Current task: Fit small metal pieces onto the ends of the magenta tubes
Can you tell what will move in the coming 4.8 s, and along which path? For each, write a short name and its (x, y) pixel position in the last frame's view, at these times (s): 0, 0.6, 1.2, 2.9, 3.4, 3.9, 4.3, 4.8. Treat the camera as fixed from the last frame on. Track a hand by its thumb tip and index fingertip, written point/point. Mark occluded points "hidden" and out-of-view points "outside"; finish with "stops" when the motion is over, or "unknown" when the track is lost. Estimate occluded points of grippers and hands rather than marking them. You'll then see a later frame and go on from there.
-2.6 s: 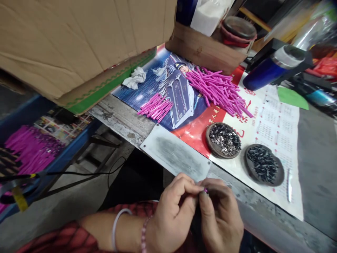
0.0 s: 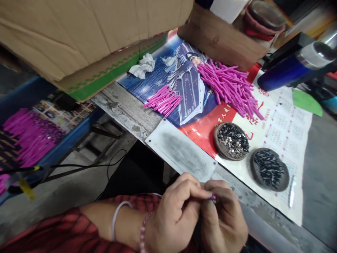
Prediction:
magenta tube with metal tip: (213, 198) (213, 199) (209, 190) (211, 193) (208, 189) (210, 187) (207, 184) (210, 183)
left hand: (201, 199)/(214, 207) (199, 201)/(214, 209) (198, 191)/(207, 198) (197, 195)/(208, 202) (198, 193)/(206, 201) (199, 188)/(207, 195) (200, 184)/(205, 190) (199, 183)/(208, 189)
right hand: (209, 196)/(201, 202) (211, 199)/(198, 210) (205, 194)/(208, 192) (208, 193)/(198, 201) (209, 190)/(199, 212) (209, 187)/(200, 201) (217, 192)/(204, 182) (216, 187)/(205, 190)

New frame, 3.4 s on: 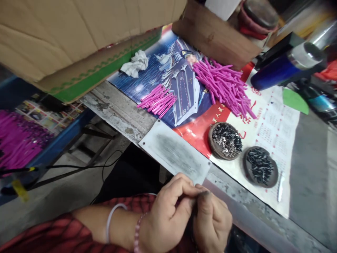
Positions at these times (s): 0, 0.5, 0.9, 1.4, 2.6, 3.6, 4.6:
magenta tube with metal tip: (203, 192) (205, 191) (202, 187) (205, 186) (193, 172) (195, 176) (200, 182)
left hand: (194, 196)/(201, 205) (194, 192)/(202, 199) (195, 188)/(200, 194) (195, 187)/(203, 192) (192, 174)/(190, 174) (195, 178)/(194, 177) (190, 184)/(196, 193)
right hand: (204, 194)/(194, 215) (204, 191)/(195, 205) (211, 197)/(199, 186) (211, 191)/(200, 194) (212, 185)/(211, 183) (201, 182)/(202, 180) (199, 185)/(194, 183)

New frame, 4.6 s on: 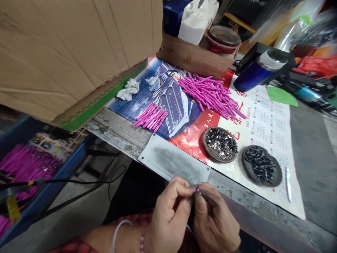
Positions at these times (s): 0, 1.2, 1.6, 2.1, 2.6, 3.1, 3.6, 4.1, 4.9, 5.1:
magenta tube with metal tip: (197, 190) (197, 195) (194, 191) (190, 193) (189, 195) (188, 195) (167, 170) (177, 172) (190, 175) (188, 177)
left hand: (189, 193)/(194, 201) (190, 200)/(196, 208) (185, 194)/(191, 200) (182, 195)/(188, 200) (181, 196)/(187, 200) (179, 195)/(188, 200) (158, 170)/(168, 173) (180, 169)/(188, 174) (184, 172)/(192, 176) (185, 181)/(187, 180)
right hand: (197, 193)/(193, 192) (198, 193)/(195, 216) (191, 192)/(187, 202) (193, 194)/(187, 215) (189, 198)/(184, 210) (195, 197)/(199, 200) (233, 202)/(223, 218) (226, 222)/(226, 233) (193, 202)/(192, 206) (195, 194)/(192, 196)

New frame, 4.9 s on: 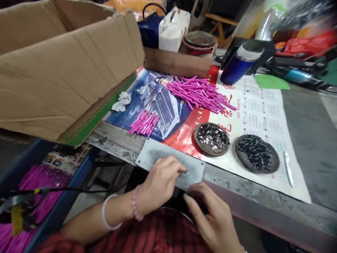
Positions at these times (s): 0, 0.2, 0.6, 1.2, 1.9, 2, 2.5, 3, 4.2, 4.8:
magenta tube with metal tip: (184, 171) (181, 173) (180, 182) (176, 191) (167, 187) (168, 188) (184, 186) (191, 183) (188, 182) (188, 182)
slim silver metal tool: (288, 169) (288, 169) (288, 169) (288, 169) (288, 169) (288, 169) (288, 169) (293, 193) (221, 192) (219, 200)
left hand: (178, 169)/(187, 172) (178, 177)/(181, 176) (179, 186)/(182, 187) (169, 195)/(175, 194) (161, 191)/(168, 193) (161, 190)/(170, 190) (182, 190)/(191, 187) (190, 186)/(195, 180) (185, 186)/(193, 178) (184, 185)/(191, 175)
right hand: (187, 195)/(186, 200) (188, 188)/(185, 190) (183, 184)/(179, 189) (185, 184)/(183, 196) (171, 181)/(174, 192) (174, 182)/(174, 190) (285, 171)/(292, 167) (286, 189)/(276, 188) (200, 183)/(201, 186) (196, 183)/(198, 187)

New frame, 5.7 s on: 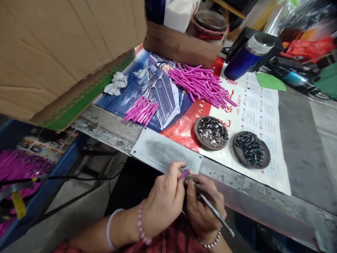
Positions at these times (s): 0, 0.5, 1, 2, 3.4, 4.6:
magenta tube with metal tip: (184, 174) (184, 173) (185, 175) (184, 189) (117, 158) (134, 166)
slim silver metal tool: (212, 208) (209, 210) (290, 176) (275, 178) hidden hidden
crumpled white rag: (116, 84) (116, 84) (116, 84) (116, 84) (106, 96) (145, 148)
left hand: (180, 178)/(187, 166) (180, 177)/(187, 166) (179, 179)/(188, 173) (176, 192)/(185, 192) (115, 159)/(123, 156) (132, 168)/(137, 169)
right hand: (189, 182)/(191, 187) (185, 180)/(186, 185) (281, 171)/(287, 179) (190, 184)/(187, 194) (107, 96)/(107, 99) (137, 152)/(135, 160)

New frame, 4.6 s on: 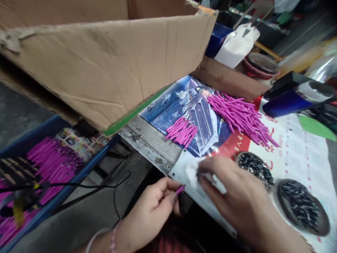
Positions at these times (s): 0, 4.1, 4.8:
crumpled white rag: (200, 176) (159, 107) (159, 107)
small bunch of tipped magenta tubes: (182, 132) (101, 185) (52, 172)
left hand: (178, 192)/(182, 194) (115, 180)/(114, 175) (57, 166)/(53, 161)
right hand: (195, 179)/(193, 188) (149, 180)/(134, 175) (90, 198)/(101, 196)

